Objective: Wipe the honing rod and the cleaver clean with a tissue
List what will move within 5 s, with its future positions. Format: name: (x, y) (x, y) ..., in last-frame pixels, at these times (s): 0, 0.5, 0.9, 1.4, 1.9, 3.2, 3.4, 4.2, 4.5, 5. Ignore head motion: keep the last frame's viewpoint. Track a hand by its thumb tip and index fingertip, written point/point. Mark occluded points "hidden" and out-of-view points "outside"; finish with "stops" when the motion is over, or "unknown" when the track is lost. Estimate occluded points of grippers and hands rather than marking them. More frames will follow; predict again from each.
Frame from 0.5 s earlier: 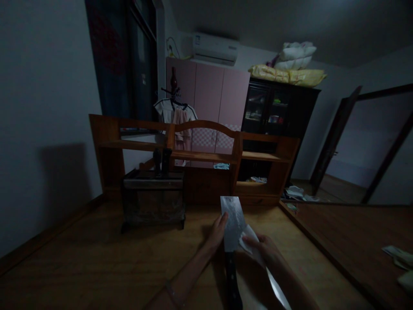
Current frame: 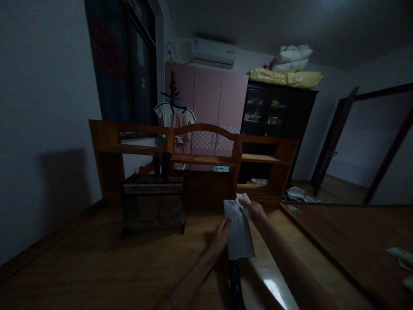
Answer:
white tissue: (243, 203) (246, 240) (254, 255) (264, 232) (233, 212) (265, 225) (264, 224) (249, 234) (243, 225) (243, 222)
left hand: (230, 218)/(237, 220) (227, 215)/(233, 219) (228, 217)/(233, 221) (224, 216)/(242, 225) stops
right hand: (240, 200)/(240, 203) (243, 236)/(240, 242) (250, 251)/(245, 257) (263, 229)/(257, 229) (229, 226)/(229, 209) (263, 235)/(262, 217) (263, 235)/(265, 219) (253, 241)/(252, 232) (245, 233)/(244, 217) (248, 226)/(245, 212)

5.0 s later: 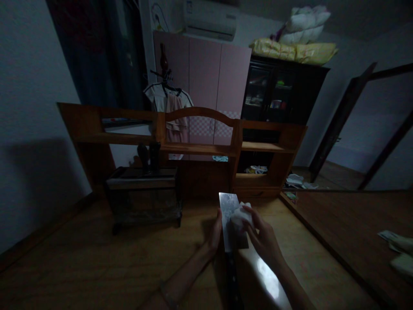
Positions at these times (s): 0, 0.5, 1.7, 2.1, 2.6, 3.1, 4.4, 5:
white tissue: (241, 219) (248, 203) (230, 216) (229, 220) (228, 220) (228, 223) (235, 220) (237, 220)
left hand: (222, 208)/(241, 210) (220, 210)/(235, 210) stops
right hand: (247, 223)/(244, 208) (253, 213)/(249, 197) (228, 225)/(225, 211) (228, 236)/(226, 216) (229, 236)/(230, 215) (236, 232)/(241, 211) (240, 231)/(238, 213) (243, 232)/(243, 213)

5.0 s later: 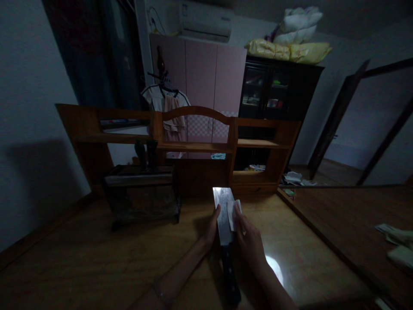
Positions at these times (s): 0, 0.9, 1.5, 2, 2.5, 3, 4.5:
white tissue: (233, 213) (239, 213) (242, 210) (253, 205) (251, 206) (250, 209) (240, 208)
right hand: (239, 224)/(238, 206) (244, 220)/(243, 207) (248, 221)/(248, 206) (241, 219)/(262, 201) (251, 220)/(260, 202) (254, 226)/(255, 204) (246, 220)/(241, 207)

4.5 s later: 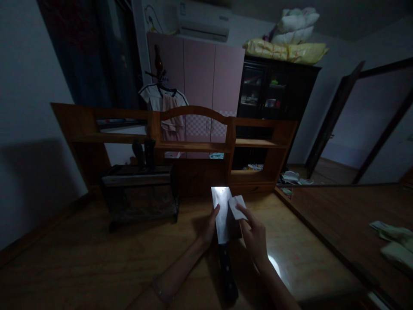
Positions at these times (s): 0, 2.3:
white tissue: (237, 208) (217, 212)
left hand: (220, 206)/(232, 208) (212, 203)/(227, 205)
right hand: (243, 219)/(239, 206) (225, 230)/(216, 210)

